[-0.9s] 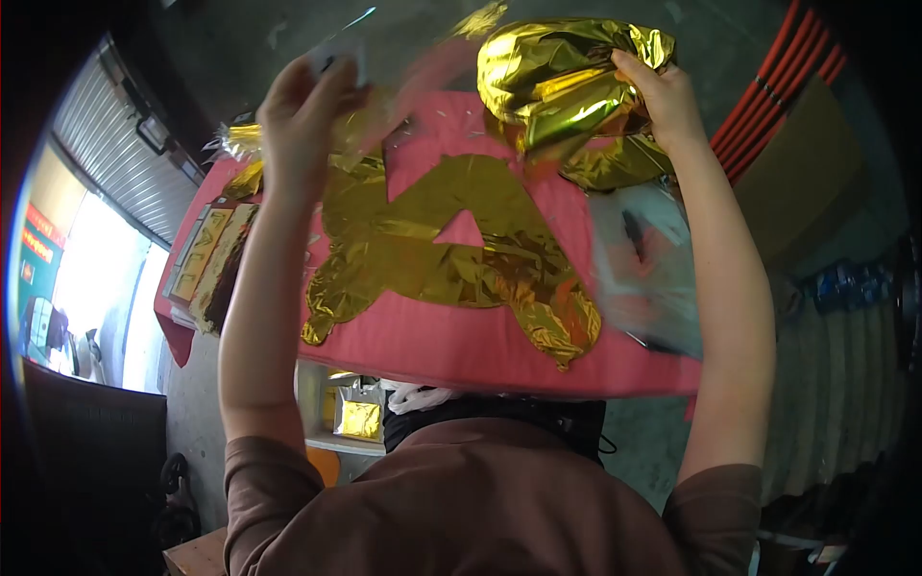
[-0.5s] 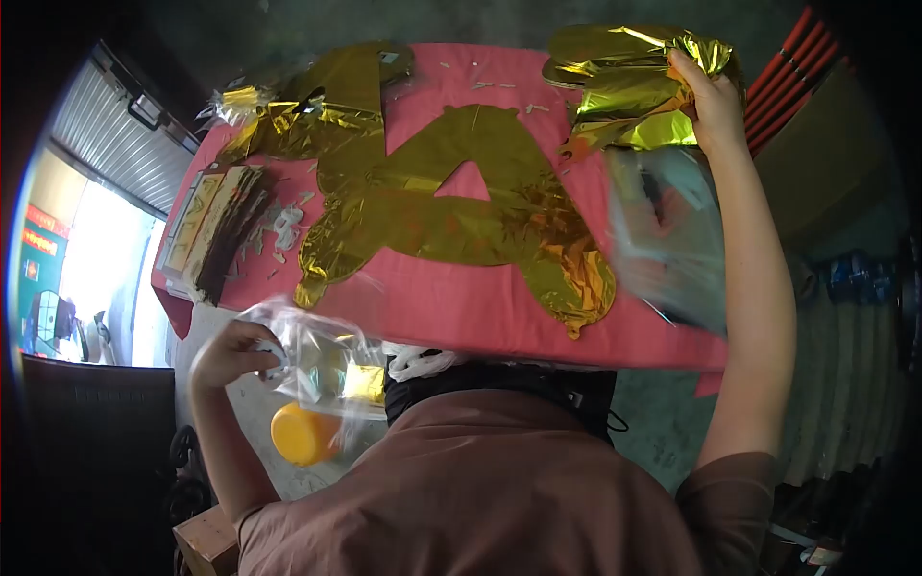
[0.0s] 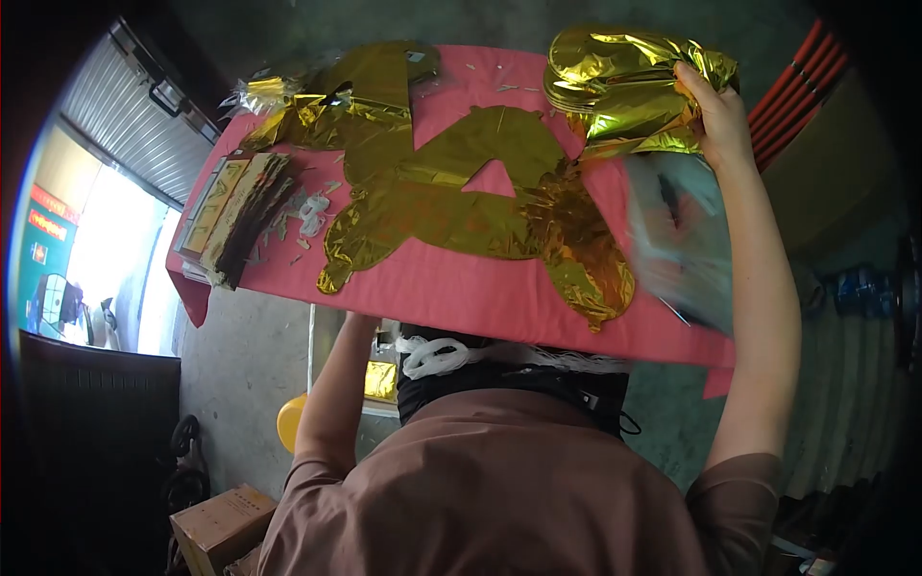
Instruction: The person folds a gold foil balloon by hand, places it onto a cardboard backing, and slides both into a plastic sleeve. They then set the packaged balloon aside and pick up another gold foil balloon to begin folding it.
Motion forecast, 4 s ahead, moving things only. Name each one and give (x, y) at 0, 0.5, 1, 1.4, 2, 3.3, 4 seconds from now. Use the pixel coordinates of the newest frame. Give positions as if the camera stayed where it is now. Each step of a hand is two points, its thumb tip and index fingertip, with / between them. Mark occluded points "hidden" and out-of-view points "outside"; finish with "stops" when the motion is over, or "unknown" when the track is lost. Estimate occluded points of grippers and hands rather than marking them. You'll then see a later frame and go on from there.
stack of gold foil balloons: (634, 94) (632, 89) (584, 58) outside (572, 7) (498, 11) (492, 15)
left hand: (388, 284)/(381, 264) (476, 309)/(479, 283) (436, 240)/(442, 217) (621, 26)/(614, 13) outside outside (429, 3)/(433, 8)
right hand: (680, 68)/(676, 64) (680, 70)/(679, 66) (659, 54)/(658, 56) (635, 26)/(628, 20) (630, 57)/(663, 35) (658, 68)/(642, 46) (667, 67)/(649, 43)

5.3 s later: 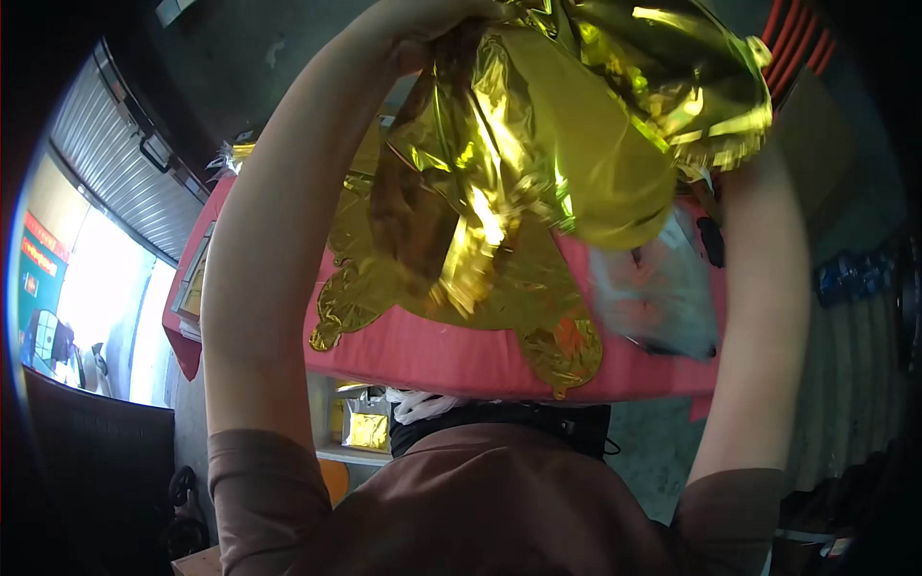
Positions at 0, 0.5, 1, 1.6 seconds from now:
stack of gold foil balloons: (555, 122) (537, 157) (532, 133) (521, 156)
left hand: (499, 19)/(509, 23) (495, 86)/(491, 96) (479, 41)/(510, 63) (412, 181)/(418, 181)
right hand: (665, 127)/(652, 95) (579, 90)/(537, 99) (581, 55)/(539, 51) (561, 133)/(560, 146)

